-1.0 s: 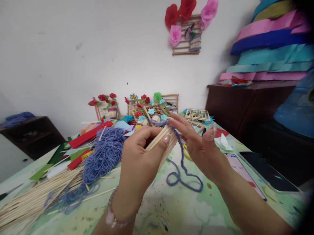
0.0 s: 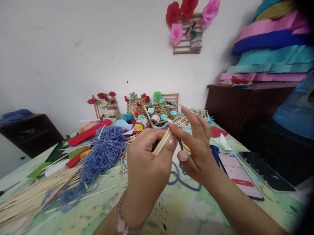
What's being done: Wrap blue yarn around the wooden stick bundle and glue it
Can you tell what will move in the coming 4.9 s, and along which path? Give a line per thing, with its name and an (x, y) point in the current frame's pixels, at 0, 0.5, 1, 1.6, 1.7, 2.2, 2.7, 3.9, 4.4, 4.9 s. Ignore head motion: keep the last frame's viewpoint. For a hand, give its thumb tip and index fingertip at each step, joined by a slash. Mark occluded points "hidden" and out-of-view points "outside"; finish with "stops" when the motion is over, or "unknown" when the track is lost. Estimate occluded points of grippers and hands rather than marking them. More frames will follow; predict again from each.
wooden stick bundle: (163, 141) (171, 142) (179, 144) (188, 144) (190, 145) (185, 163) (190, 163) (187, 159) (187, 165) (187, 169)
blue yarn strand: (177, 173) (189, 163) (195, 164) (203, 167) (202, 168) (198, 169) (203, 167) (201, 165) (203, 166) (204, 167)
left hand: (172, 138)/(175, 143) (172, 135)/(173, 134) (181, 140)/(181, 137) (184, 141)/(181, 139) (188, 142)/(182, 141) (183, 134)/(179, 143) (188, 133)/(188, 147) (174, 123)/(180, 145) (172, 123)/(180, 147) (168, 122)/(182, 148)
right hand: (179, 155)/(167, 126) (193, 142)/(170, 120) (224, 111)/(183, 122) (211, 121)/(188, 135) (214, 120)/(198, 146) (210, 128)/(199, 152) (214, 120)/(204, 149) (212, 121)/(202, 148) (210, 123)/(203, 151) (211, 122)/(203, 153)

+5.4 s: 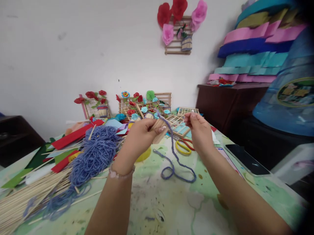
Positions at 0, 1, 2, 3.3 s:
wooden stick bundle: (160, 129) (152, 167) stops
blue yarn strand: (175, 160) (170, 169) stops
left hand: (163, 129)/(159, 135) (176, 127)/(173, 136) (175, 131)/(170, 136) (167, 129)/(165, 137)
right hand: (192, 112)/(185, 117) (172, 124)/(169, 126) (172, 126)/(165, 130) (170, 127)/(165, 132)

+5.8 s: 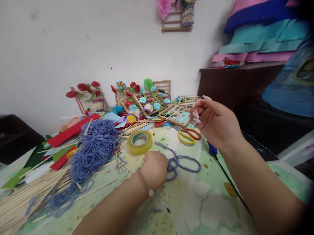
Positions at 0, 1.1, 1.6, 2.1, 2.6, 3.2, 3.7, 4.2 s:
wooden stick bundle: hidden (118, 89) (168, 128) (167, 142) (172, 153) (174, 153) stops
blue yarn strand: (178, 162) (139, 161) (155, 172) (168, 168) (174, 166) stops
blue hot glue gun: (212, 149) (212, 149) (209, 141) (206, 137) (211, 139) (197, 146) (192, 148) (192, 148)
left hand: (165, 181)/(164, 175) (123, 101)/(125, 99) (160, 118)/(163, 124) (168, 129)/(161, 124) (172, 139)/(172, 143) stops

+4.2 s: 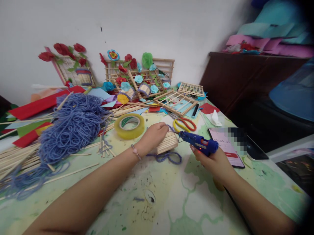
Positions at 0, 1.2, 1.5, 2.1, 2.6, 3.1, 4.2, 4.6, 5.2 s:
right hand: (191, 148)/(194, 153) (192, 148)/(194, 153) (191, 149)/(194, 151) (191, 149)/(192, 150) (191, 150)/(192, 151) (190, 151)/(192, 149) (190, 149)/(191, 150) (190, 151)/(192, 151) (190, 149)/(189, 148)

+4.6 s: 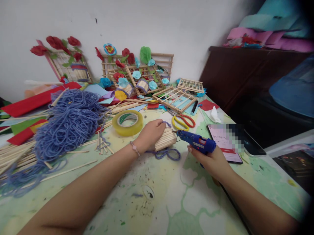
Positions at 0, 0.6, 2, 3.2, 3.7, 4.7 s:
wooden stick bundle: (165, 139) (165, 139) (165, 140) (162, 139) (160, 137) (157, 136)
blue yarn strand: (167, 153) (166, 154) (167, 153) (165, 153) (163, 152) (159, 149)
blue hot glue gun: (198, 142) (198, 140) (198, 142) (199, 140) (209, 139) (219, 143)
left hand: (164, 124)/(165, 130) (163, 124)/(163, 130) (164, 125)/(164, 131) (158, 129)/(160, 132) (157, 125)/(160, 129) (209, 174)/(213, 160)
right hand: (188, 148)/(191, 147) (188, 145)/(188, 144) (189, 148)/(191, 148) (190, 146)/(191, 148) (196, 144)/(197, 147) (206, 146)/(198, 144)

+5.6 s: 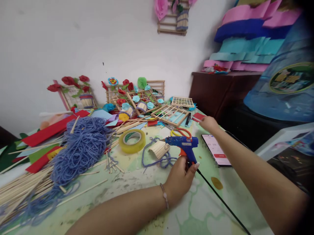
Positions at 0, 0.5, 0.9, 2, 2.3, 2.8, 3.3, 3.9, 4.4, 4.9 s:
white glue stick: (196, 119) (199, 114) (216, 107) (219, 135) (215, 133) (216, 133) (222, 137) (220, 136) stops
left hand: (197, 163)/(192, 166) (198, 163)/(192, 168) (197, 163)/(193, 166) (194, 161)/(192, 164) (194, 161)/(191, 164) (195, 162)/(191, 164) (195, 163)/(190, 165) (195, 161)/(188, 165) (195, 162)/(187, 169) (196, 163)/(186, 170)
right hand: (199, 123)/(201, 125) (201, 119)/(202, 126) (216, 113)/(207, 121) (203, 135)/(204, 139) (203, 134)/(202, 138) (202, 135)/(200, 138) (199, 138)/(203, 139) (208, 132)/(204, 132) (199, 139)/(202, 140) (199, 138)/(203, 142)

